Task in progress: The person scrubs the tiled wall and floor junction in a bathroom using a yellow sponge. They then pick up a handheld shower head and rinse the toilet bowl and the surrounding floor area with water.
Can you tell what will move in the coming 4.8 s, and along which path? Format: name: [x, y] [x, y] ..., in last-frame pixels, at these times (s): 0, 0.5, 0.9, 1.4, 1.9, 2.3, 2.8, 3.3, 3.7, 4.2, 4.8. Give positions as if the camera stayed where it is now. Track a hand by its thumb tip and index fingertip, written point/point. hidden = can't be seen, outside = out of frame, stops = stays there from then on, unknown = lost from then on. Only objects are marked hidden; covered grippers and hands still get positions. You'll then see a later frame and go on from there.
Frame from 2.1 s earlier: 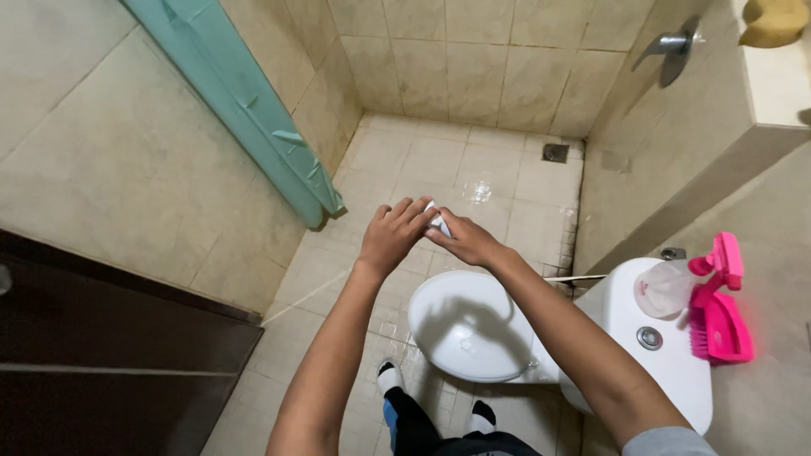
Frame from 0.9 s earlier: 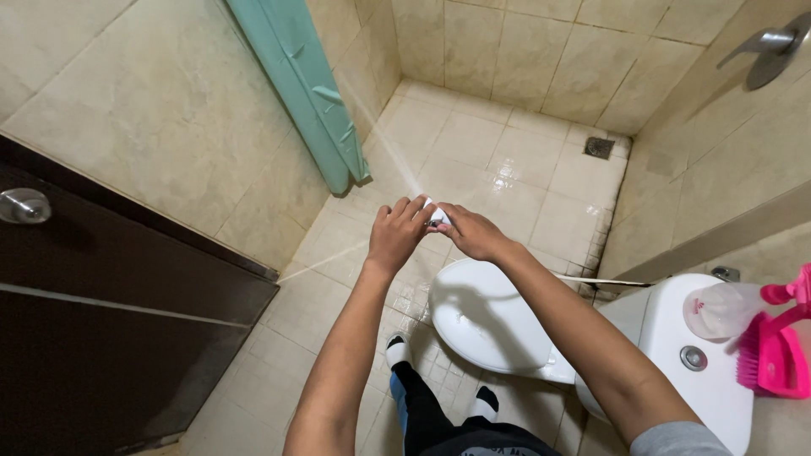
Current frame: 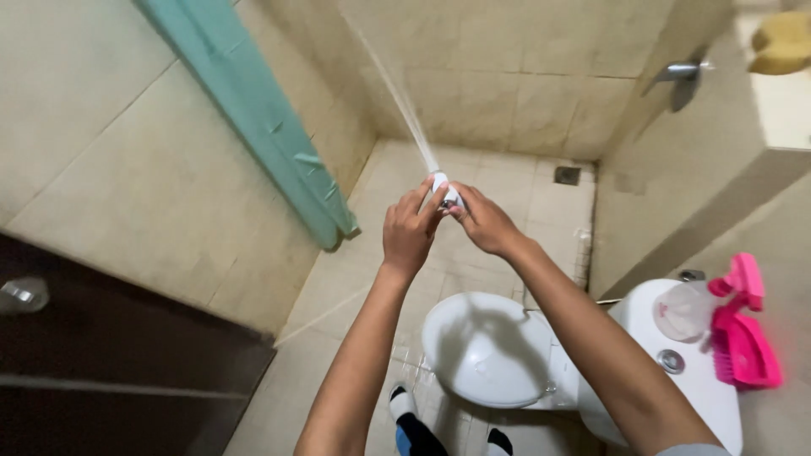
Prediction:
white handheld bidet sprayer: [445, 191] [563, 176] [602, 196] [515, 226] [438, 265] [407, 280] [407, 293] [417, 300] [434, 301] [460, 287] [483, 279]
left hand: [446, 211]/[446, 182] [552, 201]/[567, 174] [590, 219]/[609, 193] [507, 245]/[513, 218] [434, 277]/[434, 252] [404, 293]/[401, 271] [404, 304]/[402, 282] [413, 315]/[413, 291] [428, 316]/[431, 294] [448, 309]/[453, 284] [460, 307]/[461, 275]
right hand: [452, 208]/[450, 183] [555, 199]/[571, 172] [595, 217]/[610, 197] [517, 238]/[515, 220] [442, 273]/[439, 256] [410, 289]/[409, 276] [409, 304]/[413, 284] [420, 314]/[422, 291] [438, 315]/[438, 295] [462, 301]/[463, 278] [484, 294]/[486, 273]

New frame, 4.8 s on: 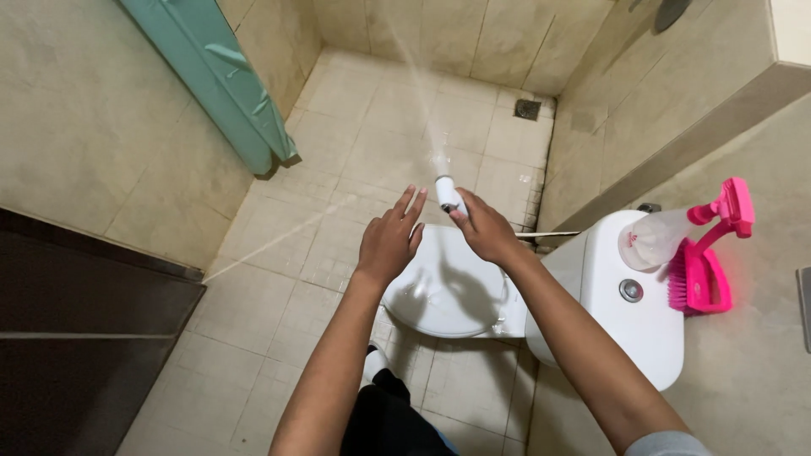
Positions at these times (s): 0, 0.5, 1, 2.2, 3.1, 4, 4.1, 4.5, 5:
white handheld bidet sprayer: [449, 196] [429, 217] [469, 206] [479, 204] [394, 233] [379, 263] [375, 266] [361, 272] [363, 270]
left hand: [422, 228]/[424, 191] [418, 232]/[427, 209] [440, 234]/[451, 207] [448, 229]/[464, 202] [388, 245]/[385, 219] [375, 275]/[368, 253] [373, 279]/[365, 256] [360, 285]/[350, 263] [360, 282]/[351, 260]
right hand: [450, 213]/[452, 190] [433, 233]/[434, 209] [468, 222]/[480, 200] [482, 220]/[497, 199] [397, 246]/[394, 219] [382, 272]/[382, 254] [378, 275]/[379, 256] [364, 281]/[362, 263] [364, 277]/[363, 261]

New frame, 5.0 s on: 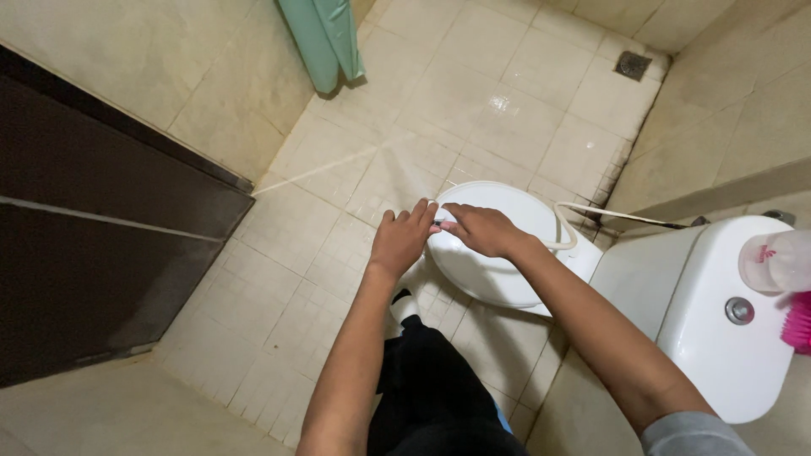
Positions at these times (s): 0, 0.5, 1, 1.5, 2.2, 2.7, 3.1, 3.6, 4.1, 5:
white handheld bidet sprayer: [442, 217] [444, 197] [445, 195] [457, 181] [465, 190] [448, 207] [448, 210] [448, 210] [449, 211] [460, 215]
left hand: [435, 229]/[430, 204] [441, 211]/[433, 182] [442, 211]/[436, 182] [450, 207]/[444, 171] [461, 206]/[460, 176] [438, 217]/[443, 187] [437, 221]/[442, 192] [437, 220]/[441, 192] [438, 220]/[443, 191] [446, 223]/[453, 197]
right hand: [445, 225]/[443, 207] [448, 209]/[446, 184] [448, 209]/[445, 183] [464, 196]/[465, 169] [473, 202]/[473, 176] [454, 222]/[453, 194] [452, 224]/[452, 199] [452, 225]/[451, 198] [452, 225]/[453, 199] [467, 230]/[467, 205]

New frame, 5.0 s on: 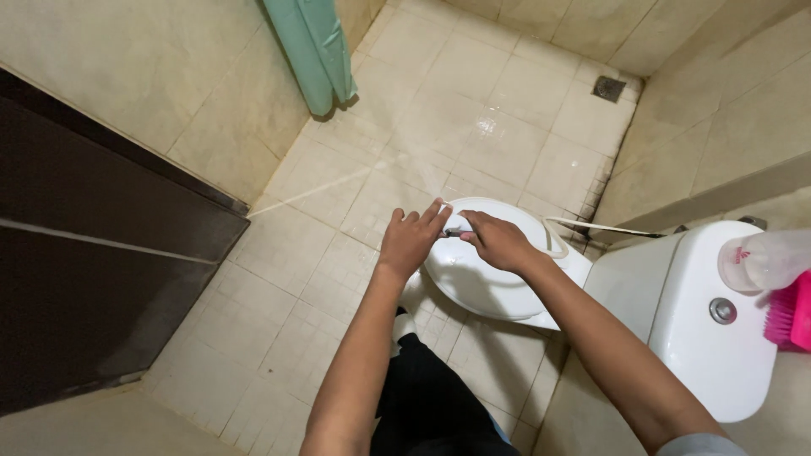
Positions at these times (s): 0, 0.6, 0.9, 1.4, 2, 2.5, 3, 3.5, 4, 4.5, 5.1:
white handheld bidet sprayer: [452, 223] [457, 224] [456, 227] [459, 231] [471, 239] [507, 225] [549, 214] [530, 223] [462, 246] [434, 240] [423, 237]
left hand: [439, 232]/[445, 206] [446, 236]/[449, 207] [442, 238]/[446, 212] [445, 242]/[449, 214] [458, 246]/[464, 219] [478, 249]/[485, 222] [464, 255]/[473, 231] [458, 256]/[466, 233] [446, 252]/[452, 224] [423, 251]/[424, 223] [416, 248]/[412, 222]
right hand: [460, 236]/[459, 213] [463, 237]/[463, 215] [462, 240]/[461, 217] [463, 245]/[464, 220] [473, 250]/[477, 227] [505, 243]/[512, 219] [544, 229]/[556, 210] [528, 239]/[543, 219] [466, 260]/[472, 234] [433, 250]/[437, 231] [424, 245]/[424, 229]

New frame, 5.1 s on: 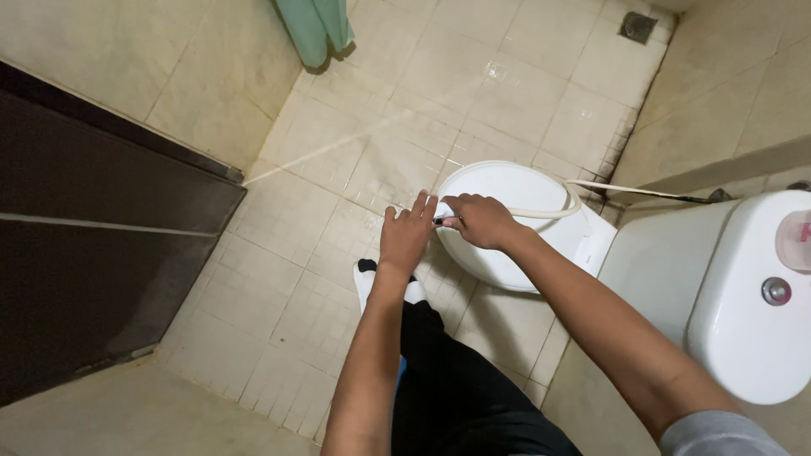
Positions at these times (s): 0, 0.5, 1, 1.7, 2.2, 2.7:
white handheld bidet sprayer: [444, 213] [447, 218] [458, 222] [476, 230] [481, 232] [483, 235]
left hand: [435, 225]/[431, 196] [438, 230]/[435, 201] [444, 230]/[447, 206] [462, 239]/[469, 210] [463, 240]/[472, 211] [467, 242]/[476, 215]
right hand: [445, 223]/[444, 204] [449, 229]/[449, 207] [460, 236]/[462, 214] [478, 243]/[483, 219] [485, 248]/[489, 221] [487, 250]/[492, 227]

